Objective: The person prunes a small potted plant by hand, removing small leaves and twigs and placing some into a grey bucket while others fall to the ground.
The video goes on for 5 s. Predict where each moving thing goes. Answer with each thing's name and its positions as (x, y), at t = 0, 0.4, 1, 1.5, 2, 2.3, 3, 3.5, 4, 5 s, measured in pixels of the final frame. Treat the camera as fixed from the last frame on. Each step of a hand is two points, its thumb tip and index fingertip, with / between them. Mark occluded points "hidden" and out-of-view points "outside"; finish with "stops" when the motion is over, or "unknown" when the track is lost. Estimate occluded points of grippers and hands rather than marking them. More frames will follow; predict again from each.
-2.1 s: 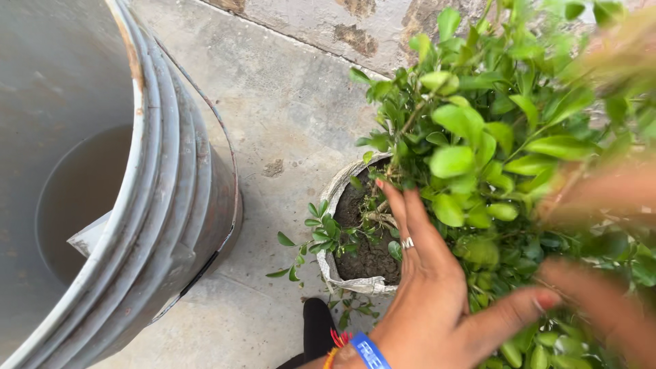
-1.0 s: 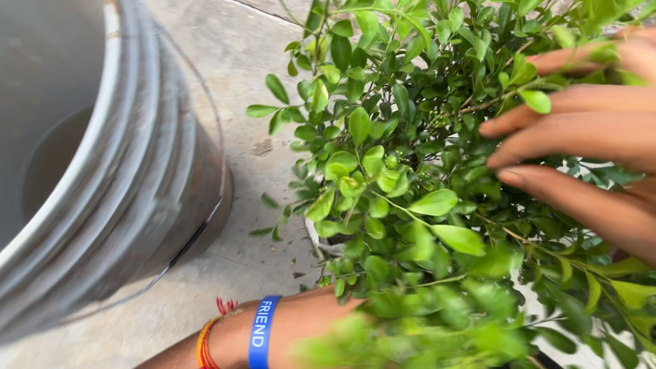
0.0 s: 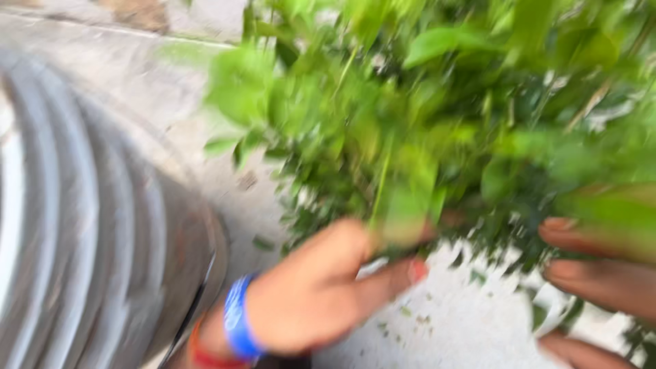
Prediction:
left hand: (419, 272)/(454, 226) (442, 319)/(492, 285) (404, 260)/(412, 244) (361, 306)/(379, 287) (356, 267)/(370, 249) (357, 266)/(365, 259) (367, 265)/(382, 246) (374, 260)/(383, 232) (354, 257)/(362, 231) (333, 265)/(351, 233)
right hand: (427, 213)/(433, 173) (394, 336)/(402, 297) (386, 281)/(387, 276) (393, 283)/(397, 244) (391, 285)/(384, 257) (390, 276)/(380, 271) (417, 272)/(405, 258) (420, 272)/(416, 267) (418, 273)/(418, 263) (419, 282)/(421, 276)

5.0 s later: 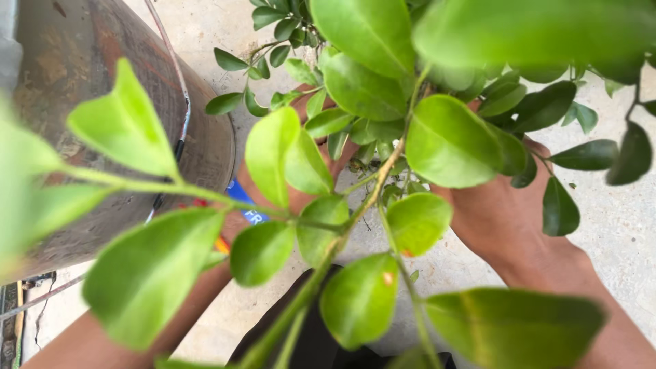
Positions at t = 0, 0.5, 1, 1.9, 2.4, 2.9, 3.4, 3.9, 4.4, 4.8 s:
leafy green plant in a white woven grow bag: (395, 62) (395, 62) (395, 62) (395, 62) (423, 79) (409, 90) (407, 92) (403, 100) stops
left hand: (306, 118)/(333, 88) (361, 147)/(355, 133) (346, 133)/(351, 113) (403, 270)/(420, 250) (355, 181)/(385, 150) (363, 179)/(379, 161) (356, 194)/(372, 176) (352, 196)/(373, 178) (352, 196)/(370, 177) (345, 191)/(356, 172)
right hand: (431, 153)/(433, 145) (422, 167)/(423, 155) (423, 160)/(406, 133) (499, 140)/(477, 122) (431, 206)/(407, 193) (402, 202)/(415, 161) (416, 166)/(420, 157) (411, 158)/(413, 153) (407, 228)/(410, 217) (396, 185)/(399, 175)

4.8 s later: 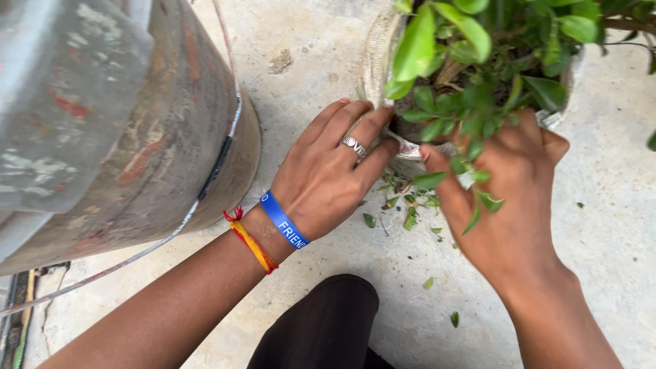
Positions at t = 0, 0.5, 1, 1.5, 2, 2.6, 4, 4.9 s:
leafy green plant in a white woven grow bag: (472, 62) (472, 62) (472, 62) (472, 62) (472, 62) (472, 62) (472, 62) (489, 68)
left hand: (373, 161)/(388, 141) (363, 166)/(381, 144) (360, 167)/(381, 143) (363, 160)/(382, 143) (373, 159)/(391, 141) (376, 159)/(394, 139) (377, 175)/(405, 146) (393, 116)/(390, 105)
right hand: (432, 158)/(437, 148) (404, 120)/(425, 114) (394, 201)/(400, 199) (499, 133)/(505, 130) (467, 80)/(484, 51) (475, 119)/(481, 105) (466, 181)/(471, 164) (458, 170)/(515, 140)

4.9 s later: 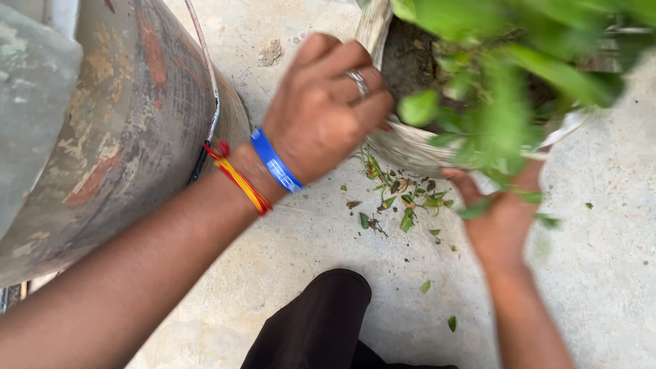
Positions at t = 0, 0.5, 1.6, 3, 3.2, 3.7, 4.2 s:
leafy green plant in a white woven grow bag: (472, 67) (455, 52) (399, 15) stops
left hand: (382, 116)/(378, 107) (389, 132)/(406, 113) (356, 156)/(370, 131) (390, 140)/(383, 108) (375, 100)/(376, 87) (405, 100)/(395, 33) (354, 99)/outside
right hand: (452, 168)/(507, 136) (499, 149)/(555, 118) (405, 71)/(419, 66) (434, 120)/(448, 85) (443, 92)/(450, 79) (451, 86)/(444, 83) (467, 81)/(464, 76)

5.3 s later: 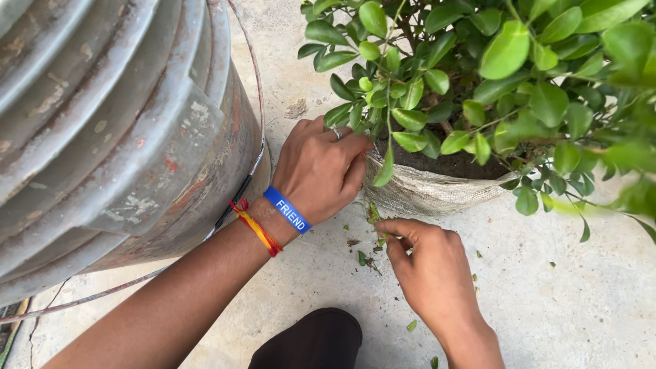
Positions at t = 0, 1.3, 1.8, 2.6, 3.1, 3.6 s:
left hand: (358, 157)/(365, 147) (393, 262)/(389, 250) (373, 251)/(375, 223) (372, 218)/(371, 212) (382, 211)/(397, 177) (479, 179)/(524, 69)
right hand: (388, 240)/(381, 223) (437, 178)/(443, 169) (422, 139)/(438, 137) (431, 247)/(436, 232) (427, 219)/(434, 184) (551, 181)/(617, 135)

